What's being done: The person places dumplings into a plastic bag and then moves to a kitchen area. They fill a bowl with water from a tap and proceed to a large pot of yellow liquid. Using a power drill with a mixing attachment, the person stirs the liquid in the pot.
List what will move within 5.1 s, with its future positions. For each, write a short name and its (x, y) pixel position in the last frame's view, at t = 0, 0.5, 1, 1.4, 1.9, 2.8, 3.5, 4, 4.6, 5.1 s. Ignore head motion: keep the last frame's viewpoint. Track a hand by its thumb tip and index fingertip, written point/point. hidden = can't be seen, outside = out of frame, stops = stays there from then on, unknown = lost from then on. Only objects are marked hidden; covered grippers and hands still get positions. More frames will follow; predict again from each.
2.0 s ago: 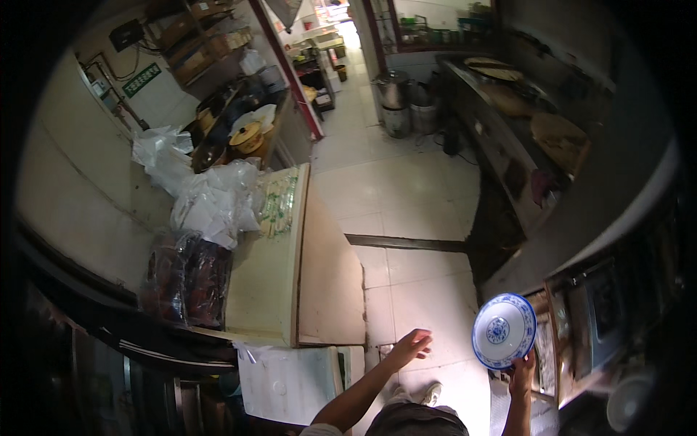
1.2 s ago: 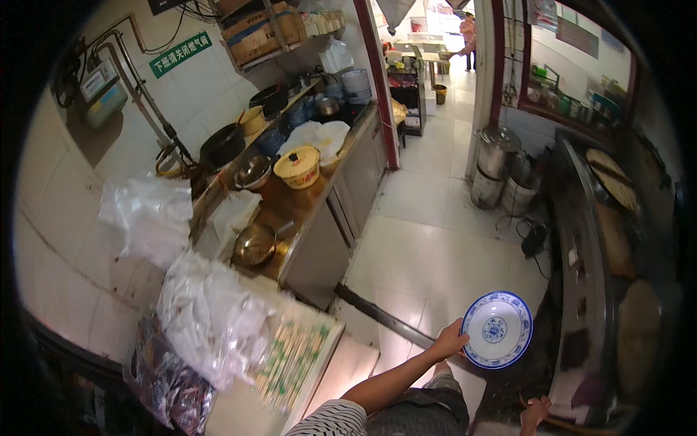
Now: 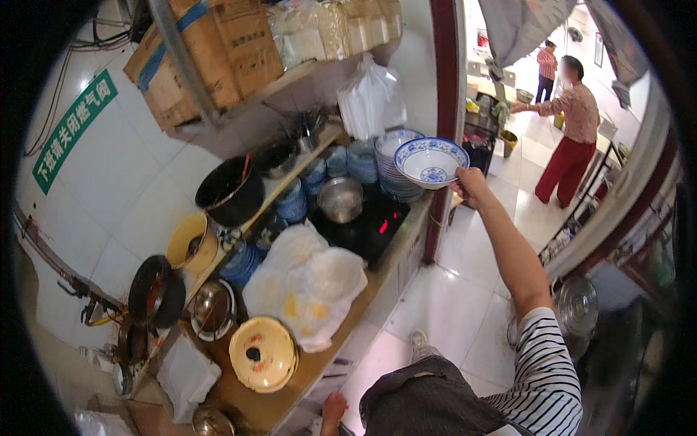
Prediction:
blue and white porcelain bowl: (431, 162) (406, 131) (414, 139) hidden hidden hidden hidden hidden hidden hidden
large round wooden pot lid with dark underside: hidden hidden hidden hidden hidden (645, 373) hidden (672, 285) (658, 293) (658, 293)
left hand: (344, 399)/(344, 399) (347, 374)/(347, 373) (467, 314)/(468, 314) (510, 336)/(512, 332) (570, 370)/(569, 370) (642, 369)/(644, 361) unknown
right hand: (453, 172)/(450, 180) (417, 156)/(419, 164) (504, 419)/(505, 415) outside outside outside outside outside outside (577, 404)/(574, 405)

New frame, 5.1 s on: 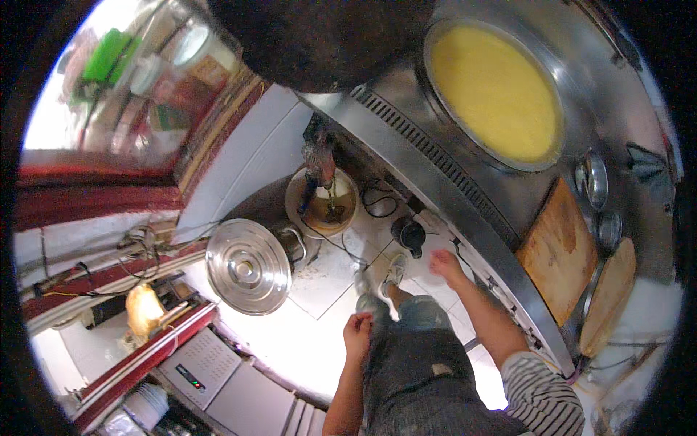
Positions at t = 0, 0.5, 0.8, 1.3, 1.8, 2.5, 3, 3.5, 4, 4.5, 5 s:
metal gas valve lever: (456, 249) (456, 249) (456, 249) (467, 251) (463, 253) (460, 255) (451, 257) (442, 263) (430, 268) (418, 273) (408, 278)
left hand: (367, 318)/(369, 315) (351, 351)/(352, 350) (375, 326)/(376, 324) (389, 314)/(389, 311) (385, 314)/(385, 310) (388, 310)/(388, 307) stops
right hand: (431, 255)/(431, 255) (397, 222)/(396, 223) (480, 255)/(479, 252) (503, 262)/(503, 261) (509, 252)/(509, 255) (517, 253)/(516, 255) (513, 248)/(515, 249) (517, 244)/(517, 249) (511, 253)/(512, 254) (512, 253)/(512, 254) (520, 250)/(520, 250)

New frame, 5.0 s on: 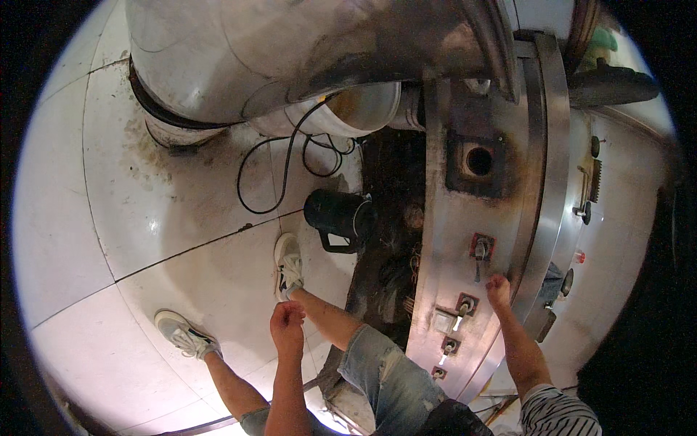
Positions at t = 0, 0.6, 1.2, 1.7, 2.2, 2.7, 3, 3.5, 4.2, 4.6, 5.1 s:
small dark square burner hatch cover: (472, 116) (472, 116) (472, 116) (472, 116) (472, 116) (472, 116) (472, 116) (472, 116) (472, 116) (466, 159) (457, 159)
left hand: (289, 313)/(292, 308) (286, 311)/(290, 309) (287, 313)/(289, 308) (287, 310)/(289, 304) (283, 311)/(284, 304) (283, 310)/(285, 304) (284, 308)/(286, 303) (278, 308)/(279, 304) (284, 308)/(286, 303) (282, 307)/(283, 304) (272, 334)/(275, 332)
right hand: (480, 284)/(481, 284) (486, 278)/(487, 280) (490, 243)/(493, 249) (485, 266)/(488, 270) (477, 278)/(480, 279) (495, 197)/(496, 202) (496, 155)/(498, 154) (473, 283)/(477, 286) (498, 151)/(498, 150) (458, 163)/(458, 146) (453, 202)/(450, 195)

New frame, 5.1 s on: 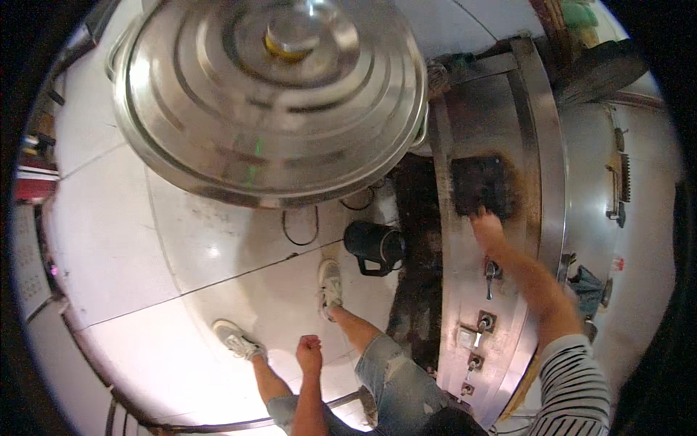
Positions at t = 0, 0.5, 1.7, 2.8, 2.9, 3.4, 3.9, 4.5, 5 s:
red power drill with mixing attachment: (438, 78) (411, 99) (660, 328) (620, 230) (612, 221) (597, 205) (602, 220) (592, 225) (617, 215)
left hand: (316, 342)/(319, 340) (270, 388)/(276, 395) unknown
right hand: (479, 226)/(477, 220) (437, 86)/(443, 95) unknown

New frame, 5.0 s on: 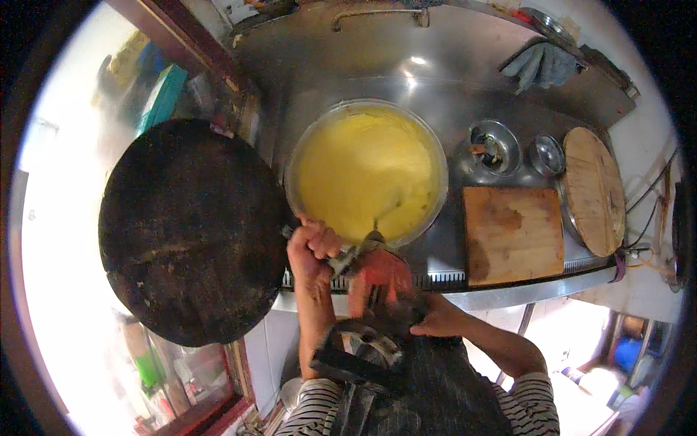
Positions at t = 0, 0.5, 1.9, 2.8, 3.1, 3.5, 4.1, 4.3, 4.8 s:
red power drill with mixing attachment: (380, 283) (419, 296) (392, 242) (382, 293) (420, 294) (449, 303) (460, 299) (438, 286) (399, 237)
left hand: (314, 225)/(308, 222) (378, 259)/(366, 258) (338, 200)/(331, 202) (313, 254)/(307, 257) (364, 256)/(356, 261) (399, 252)/(389, 258) (415, 257)/(407, 263) (384, 241)/(373, 246) (352, 183)/(343, 186)
right hand: (410, 327)/(400, 299) (433, 312)/(428, 296) (405, 264)/(406, 248) (428, 328)/(414, 304) (430, 311)/(424, 292) (450, 315)/(445, 298) (428, 293)/(423, 279) (419, 280)/(414, 267) (414, 243)/(408, 237)

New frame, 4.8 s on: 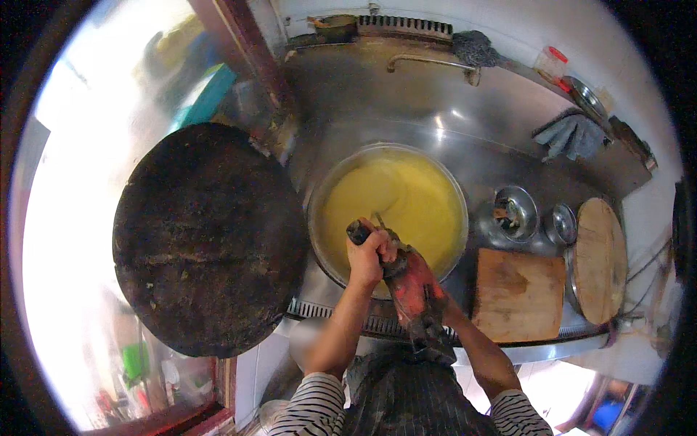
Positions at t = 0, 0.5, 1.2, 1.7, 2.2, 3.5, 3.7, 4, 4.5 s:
red power drill with mixing attachment: (414, 289) (430, 309) (422, 335) (427, 339) (410, 287) (436, 348) (456, 361) (438, 344) (461, 349)
left hand: (383, 233)/(374, 234) (407, 254)/(400, 263) (384, 288)/(377, 288) (388, 290)/(378, 286) (381, 230)/(372, 233) (399, 302)/(392, 304) (432, 310)/(424, 315) (397, 297)/(389, 302) (440, 305)/(431, 308)
right hand: (425, 295)/(420, 288) (434, 335)/(436, 323) (431, 354)/(428, 335) (431, 353)/(428, 336) (417, 310)/(415, 295) (433, 363)/(430, 337) (443, 365)/(440, 341) (442, 360)/(440, 337) (442, 351)/(440, 328)

